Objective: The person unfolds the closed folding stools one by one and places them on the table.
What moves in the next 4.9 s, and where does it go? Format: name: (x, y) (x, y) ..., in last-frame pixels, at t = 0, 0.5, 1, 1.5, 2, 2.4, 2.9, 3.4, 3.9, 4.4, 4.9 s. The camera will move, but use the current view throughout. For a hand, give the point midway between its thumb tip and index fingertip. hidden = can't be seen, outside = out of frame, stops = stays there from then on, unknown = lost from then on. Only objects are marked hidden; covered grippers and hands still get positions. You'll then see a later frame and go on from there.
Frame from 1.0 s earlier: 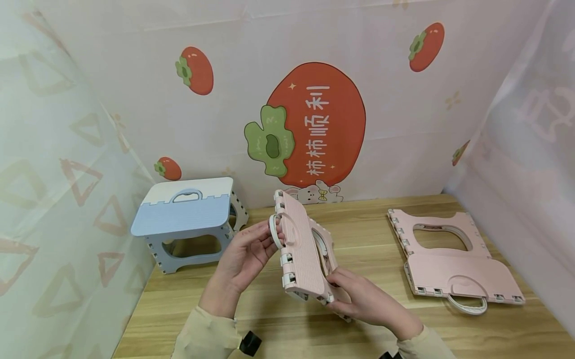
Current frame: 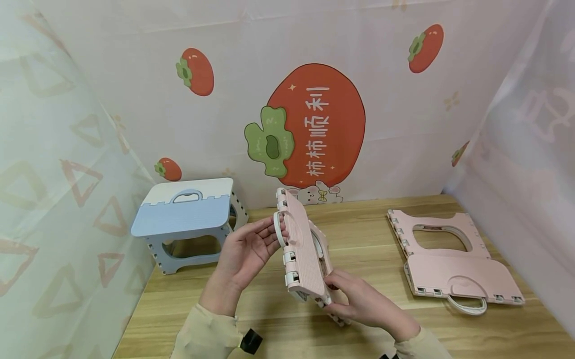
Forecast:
left hand: (268, 220) (268, 218) (270, 217) (272, 215) (274, 214) (276, 213) (278, 212) (279, 211) (283, 210) (280, 217) (280, 246)
right hand: (317, 302) (315, 302) (313, 303) (310, 304) (309, 304) (307, 303) (305, 303) (303, 301) (303, 299) (306, 294) (304, 294)

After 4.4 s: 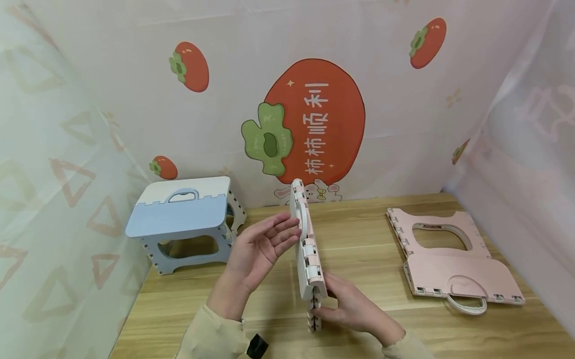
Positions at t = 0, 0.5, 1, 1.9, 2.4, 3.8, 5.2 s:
left hand: (278, 217) (278, 246) (290, 272) (304, 290) (306, 295) (308, 295) (303, 296)

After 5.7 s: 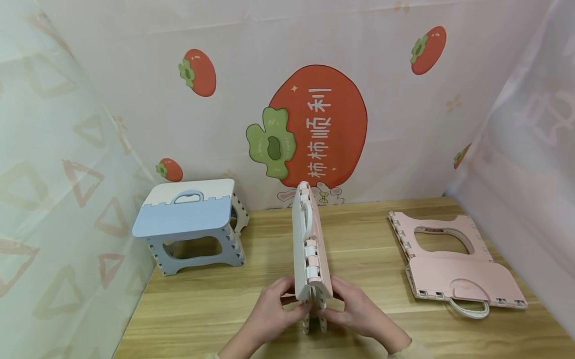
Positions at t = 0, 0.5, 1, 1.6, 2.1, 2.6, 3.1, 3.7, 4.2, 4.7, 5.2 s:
left hand: (305, 296) (304, 296) (302, 296) (299, 294) (298, 292) (297, 289) (296, 287) (295, 286) stops
right hand: (311, 299) (311, 297) (313, 296) (314, 293) (316, 291) (317, 290) (318, 289) (320, 288) stops

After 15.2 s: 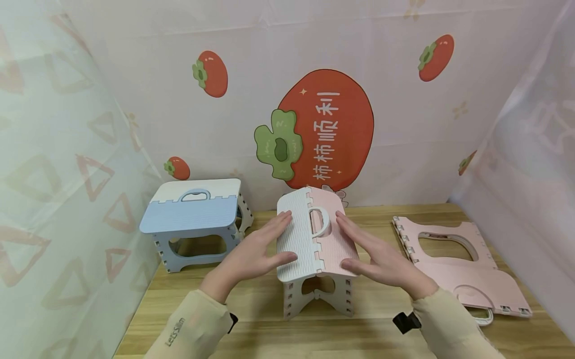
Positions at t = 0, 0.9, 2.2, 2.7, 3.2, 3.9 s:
right hand: (336, 243) (324, 241) stops

